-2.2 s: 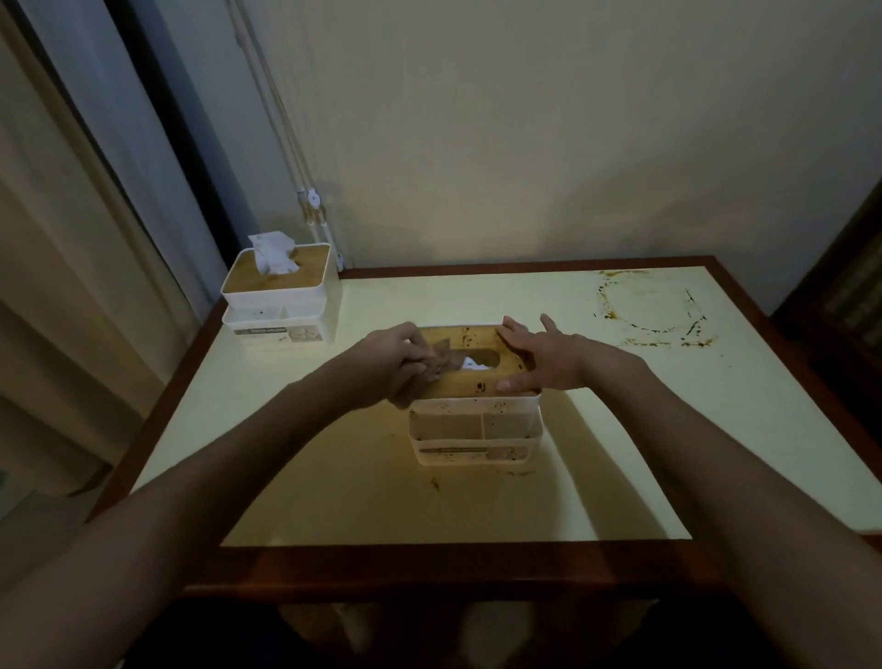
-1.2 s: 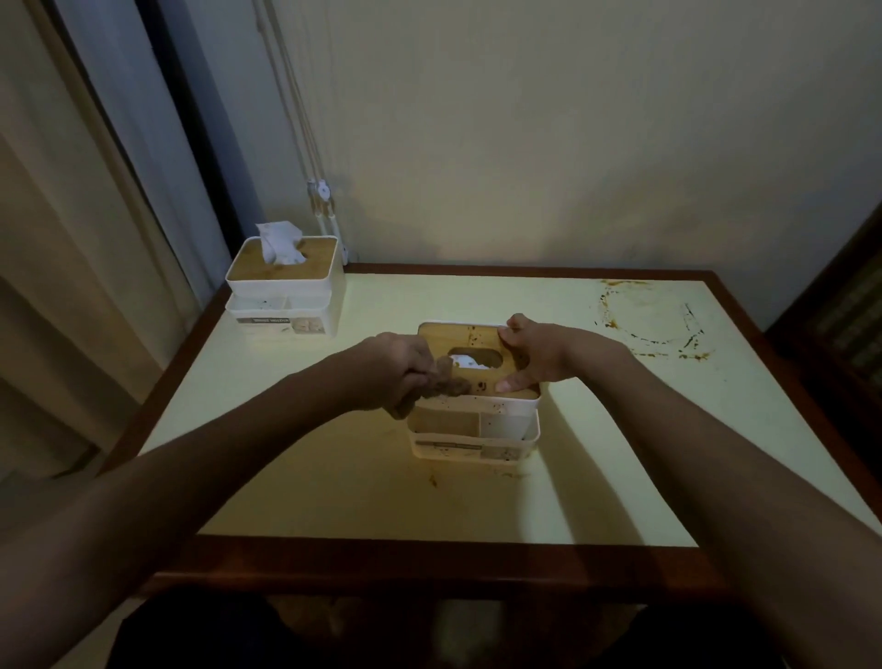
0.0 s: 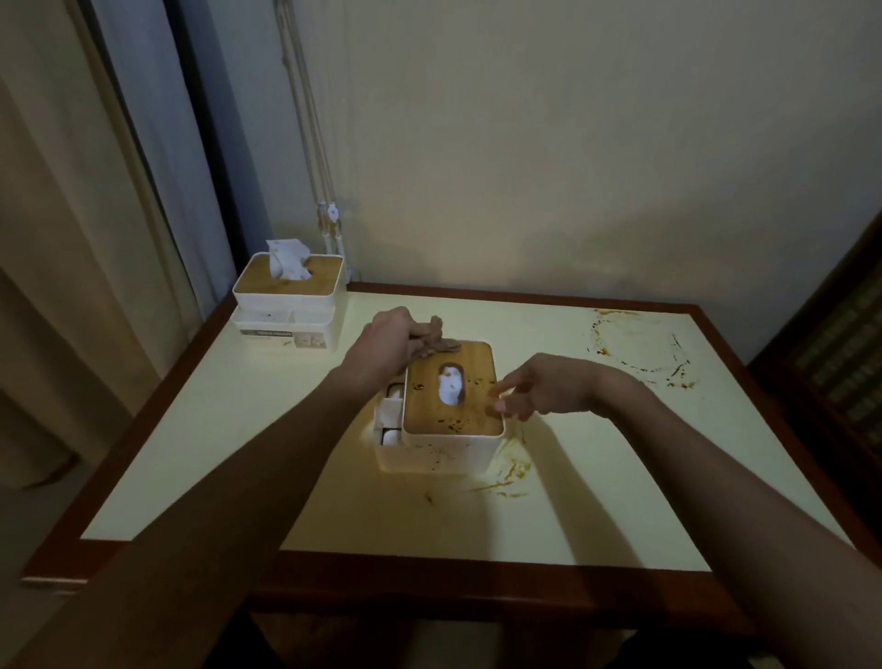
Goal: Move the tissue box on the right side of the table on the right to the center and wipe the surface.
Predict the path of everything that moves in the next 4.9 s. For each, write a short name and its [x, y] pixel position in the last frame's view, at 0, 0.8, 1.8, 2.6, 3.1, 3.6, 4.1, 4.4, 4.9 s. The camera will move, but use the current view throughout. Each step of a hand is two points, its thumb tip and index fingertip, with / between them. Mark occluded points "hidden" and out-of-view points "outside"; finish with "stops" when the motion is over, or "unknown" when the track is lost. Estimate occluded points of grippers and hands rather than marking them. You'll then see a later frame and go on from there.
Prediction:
white tissue box with wooden lid: [445, 407] [454, 404] [462, 404] [489, 405] [489, 408] [490, 407] [485, 405] [491, 407] [483, 420]
crumpled brown cloth: [431, 341] [433, 416] [434, 397] [462, 353] [461, 409] [457, 393] [459, 410] [453, 399] [455, 349]
left hand: [422, 339]/[432, 330] [430, 404]/[438, 401] [420, 404]/[413, 392] [452, 350]/[478, 336] [444, 409]/[452, 402] [450, 390]/[455, 383] [437, 423]/[451, 412] [430, 408]/[445, 395] [439, 351]/[439, 342]
right hand: [494, 404]/[489, 392] [489, 407]/[485, 352] [491, 412]/[502, 358] [525, 410]/[520, 363] [523, 409]/[511, 362] [524, 408]/[513, 361] [521, 359]/[513, 354] [531, 372]/[516, 360] [501, 423]/[503, 372]

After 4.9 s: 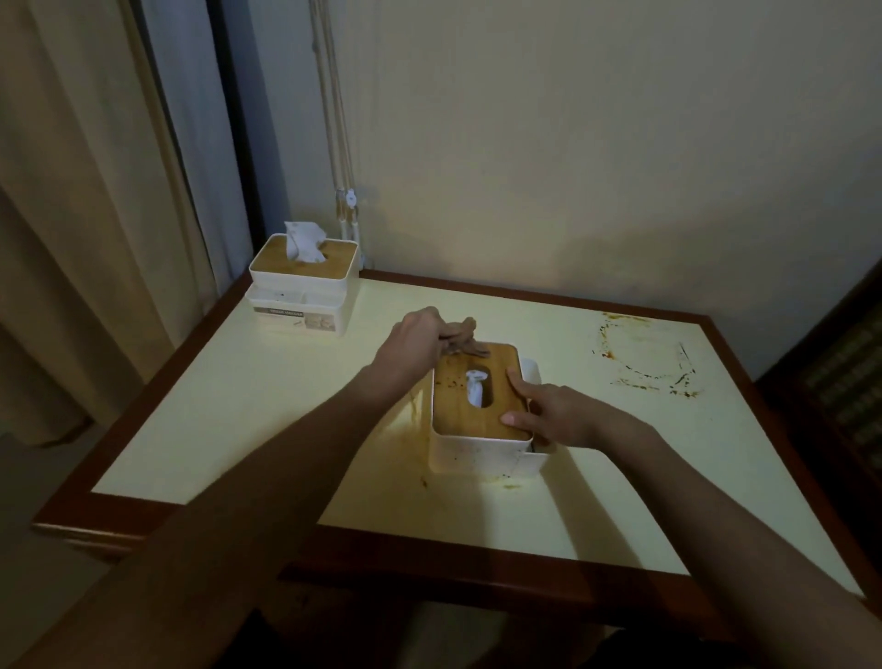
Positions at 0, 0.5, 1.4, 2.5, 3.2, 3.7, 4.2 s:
white tissue box with wooden lid: [482, 410] [480, 408] [480, 403] [528, 406] [517, 402] [522, 402] [525, 403]
crumpled brown cloth: [460, 339] [460, 417] [451, 406] [463, 374] [467, 410] [461, 403] [465, 444]
left hand: [444, 340]/[445, 331] [458, 410]/[476, 405] [444, 421]/[443, 399] [465, 354]/[468, 342] [469, 430]/[467, 392] [456, 407]/[458, 414] [474, 462]/[473, 462]
right hand: [500, 413]/[506, 364] [496, 414]/[503, 362] [493, 409]/[513, 362] [505, 394]/[501, 353] [498, 395]/[500, 356] [506, 394]/[499, 352] [507, 397]/[502, 354]

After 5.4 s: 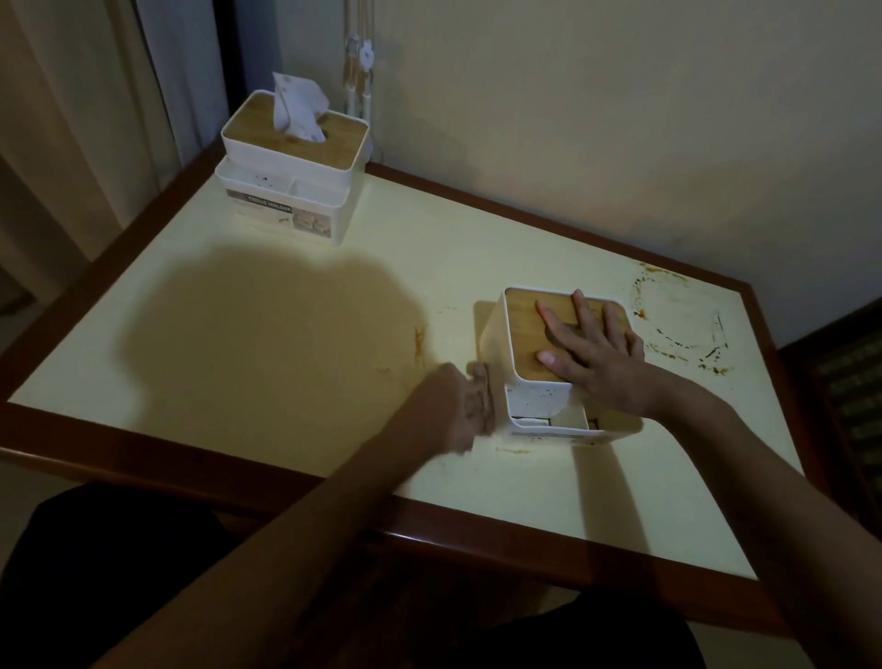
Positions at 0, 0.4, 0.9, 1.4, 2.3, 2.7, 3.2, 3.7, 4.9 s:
crumpled brown cloth: [477, 400] [473, 347] [456, 391] [433, 360] [460, 342] [482, 311] [489, 346] [502, 434] [410, 347]
left hand: [479, 411]/[470, 400] [476, 357]/[477, 357] [462, 395]/[464, 368] [430, 362]/[428, 327] [462, 341]/[460, 307] [484, 303]/[487, 287] [488, 347]/[491, 334] [509, 428]/[502, 444] [401, 326]/[417, 327]
right hand: [542, 355]/[539, 303] [538, 354]/[539, 302] [530, 326]/[547, 288] [511, 361]/[524, 290] [519, 334]/[532, 286] [523, 347]/[526, 295] [526, 348]/[524, 296] [525, 348]/[525, 295] [540, 400]/[537, 304]

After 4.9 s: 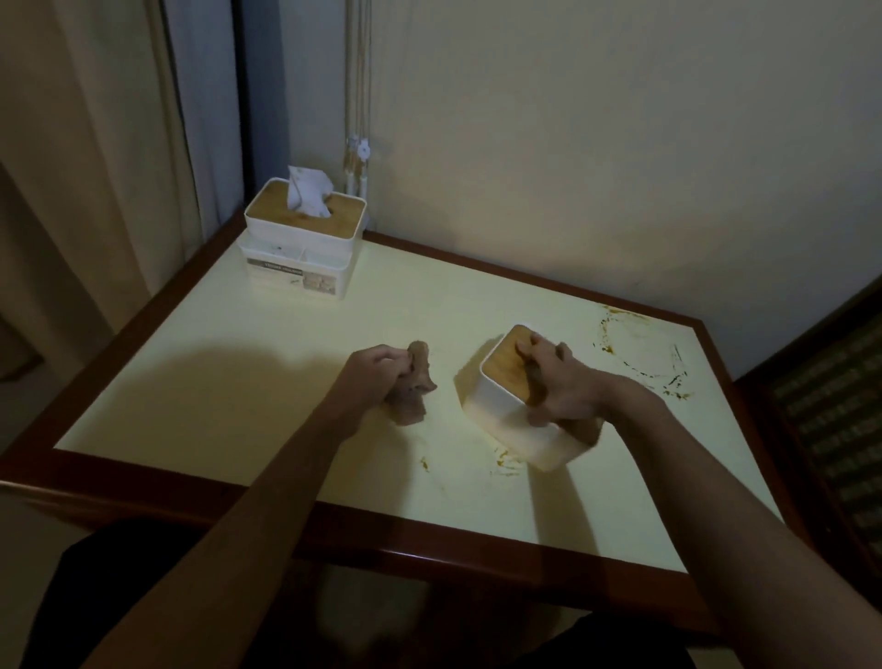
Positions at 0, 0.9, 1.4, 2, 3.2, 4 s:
white tissue box with wooden lid: [531, 397] [542, 386] [549, 385] [546, 384] [546, 384] [567, 424]
crumpled brown cloth: [411, 383] [461, 385] [495, 412] [481, 372] [444, 395] [438, 426]
left hand: [402, 366]/[416, 366] [458, 375]/[466, 358] [509, 425]/[509, 408] [485, 378]/[485, 382] [433, 383]/[447, 371] [429, 411]/[441, 395]
right hand: [525, 424]/[516, 343] [522, 361]/[529, 329] [523, 370]/[528, 330] [522, 375]/[526, 329] [497, 383]/[518, 330] [547, 381]/[538, 352]

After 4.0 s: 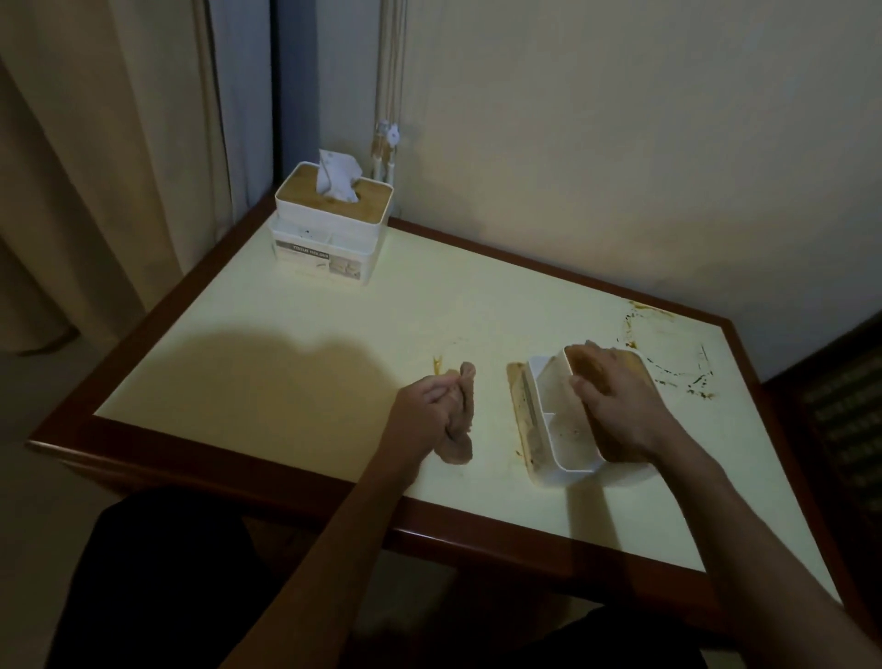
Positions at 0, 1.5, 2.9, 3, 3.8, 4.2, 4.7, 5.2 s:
white tissue box with wooden lid: [590, 417] [572, 398] [580, 400] stops
crumpled brown cloth: [459, 412] [530, 439] [526, 332] [523, 328] [546, 348] [544, 355] [549, 370] [557, 370]
left hand: [451, 397]/[463, 382] [536, 449]/[541, 441] [521, 320]/[516, 316] [518, 318]/[516, 312] [537, 345]/[537, 336] [537, 372]/[543, 348] [548, 382]/[553, 365] [559, 379]/[559, 357]

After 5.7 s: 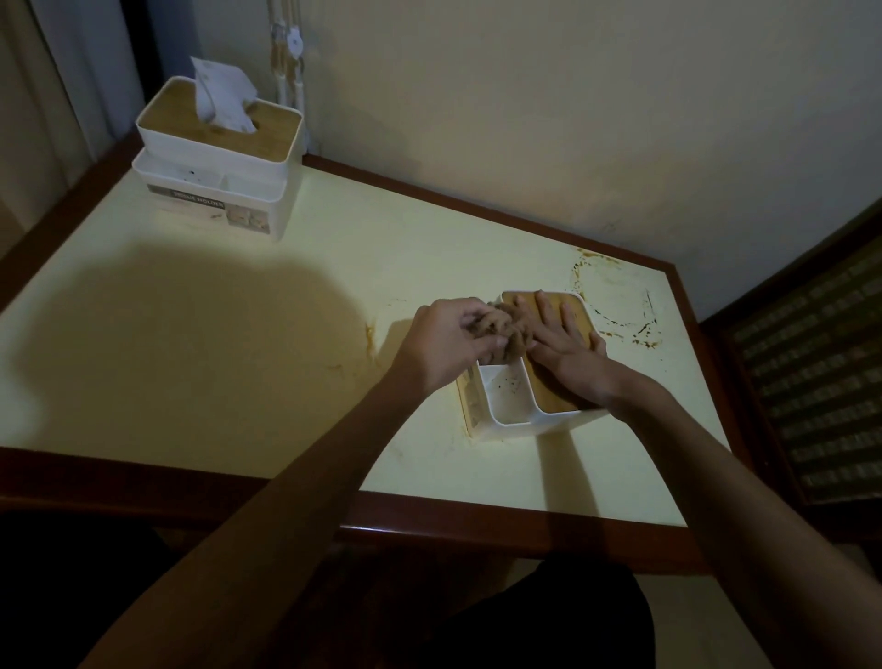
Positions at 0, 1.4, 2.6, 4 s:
crumpled brown cloth: [502, 332] [515, 390] [510, 396] [360, 335]
left hand: [501, 342]/[500, 319] [507, 397]/[519, 349] [511, 405]/[521, 386] [356, 341]/[337, 326]
right hand: [520, 337]/[514, 297] [523, 346]/[519, 296] [525, 343]/[520, 296] [514, 382]/[535, 314]

